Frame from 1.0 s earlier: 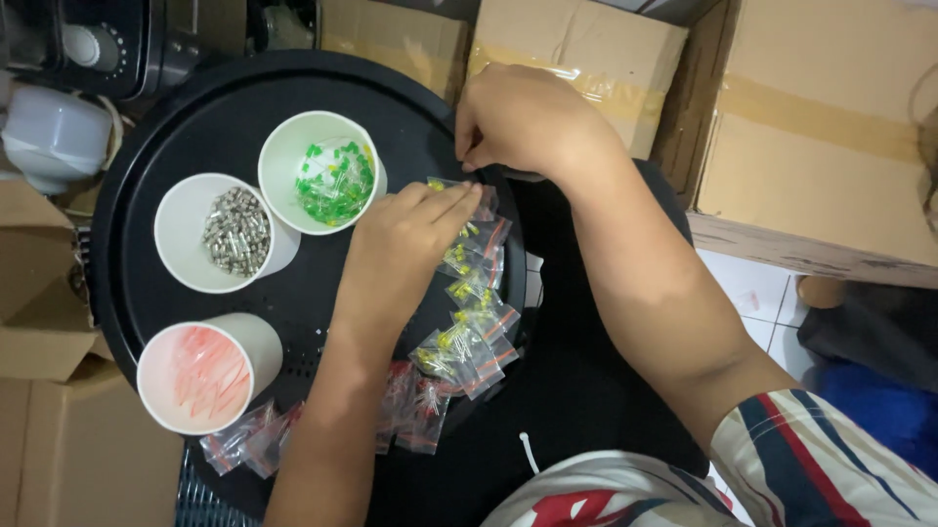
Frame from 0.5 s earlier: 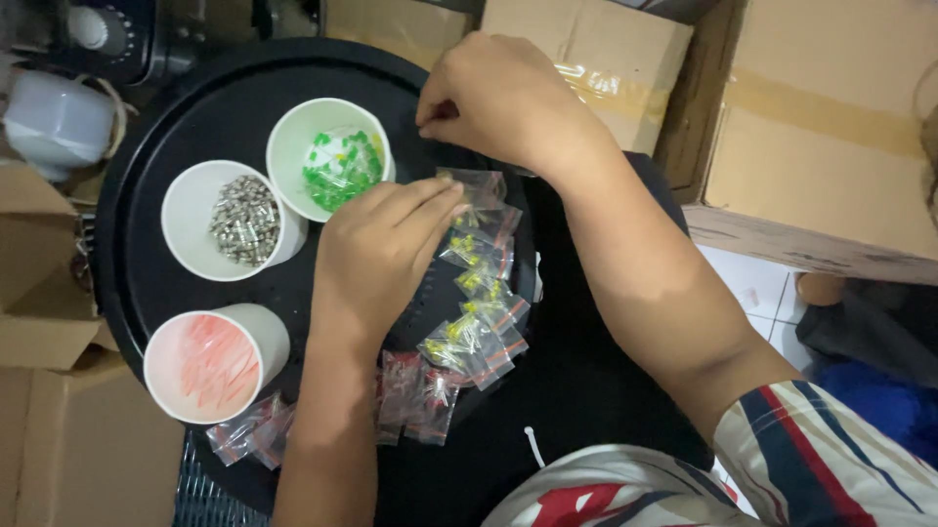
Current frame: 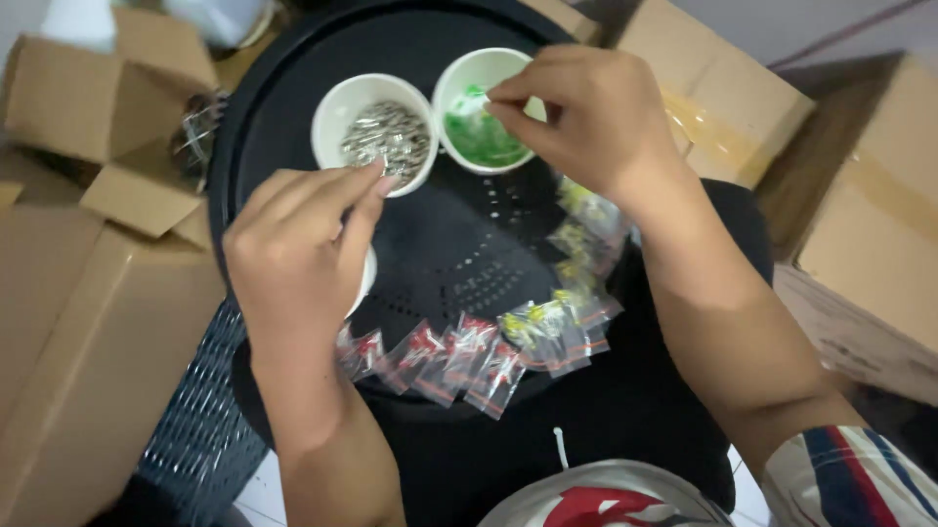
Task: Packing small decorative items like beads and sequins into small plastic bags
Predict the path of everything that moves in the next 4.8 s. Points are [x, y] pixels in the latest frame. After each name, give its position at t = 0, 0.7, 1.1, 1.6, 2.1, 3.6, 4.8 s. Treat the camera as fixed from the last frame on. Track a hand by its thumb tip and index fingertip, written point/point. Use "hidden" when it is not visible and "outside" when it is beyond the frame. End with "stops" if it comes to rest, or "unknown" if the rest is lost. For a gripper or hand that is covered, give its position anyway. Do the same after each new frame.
small clear zip bag: hidden hidden hidden [297, 229] [307, 199] [407, 135] [374, 126]
left hand: [385, 174]/[377, 170] [308, 234]/[317, 246] [292, 232]/[299, 230] [302, 244]/[315, 219] [306, 195]/[315, 172] [412, 163]/[374, 92] [405, 138]/[377, 123]
right hand: [491, 107]/[494, 103] [406, 143]/[408, 135] [401, 152]/[402, 144] [402, 151]/[399, 145] [396, 152]/[396, 144] [422, 142]/[419, 115] [471, 49]/[465, 50]

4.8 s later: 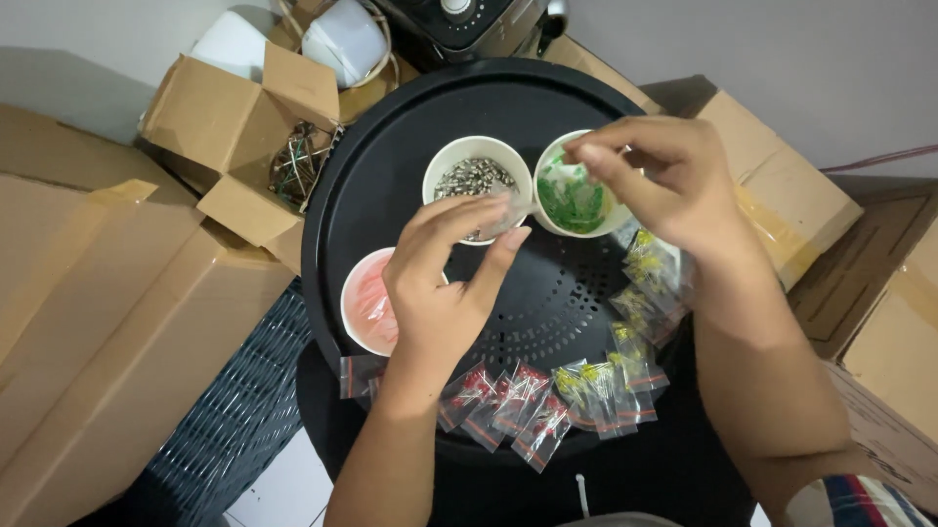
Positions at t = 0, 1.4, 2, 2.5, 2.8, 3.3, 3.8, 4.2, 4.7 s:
small clear zip bag: [503, 212] [457, 205] [461, 205] [452, 204] stops
left hand: [526, 226]/[508, 212] [481, 209]/[447, 184] [482, 210]/[451, 185] [477, 210]/[441, 188] [466, 210]/[430, 187] stops
right hand: [580, 153]/[571, 151] [522, 254]/[530, 262] [539, 213]/[533, 200] [473, 217]/[487, 217] [469, 229]/[488, 224] [479, 201]/[470, 197] [490, 216]/[505, 213] [488, 219]/[521, 217] [478, 228]/[504, 221]

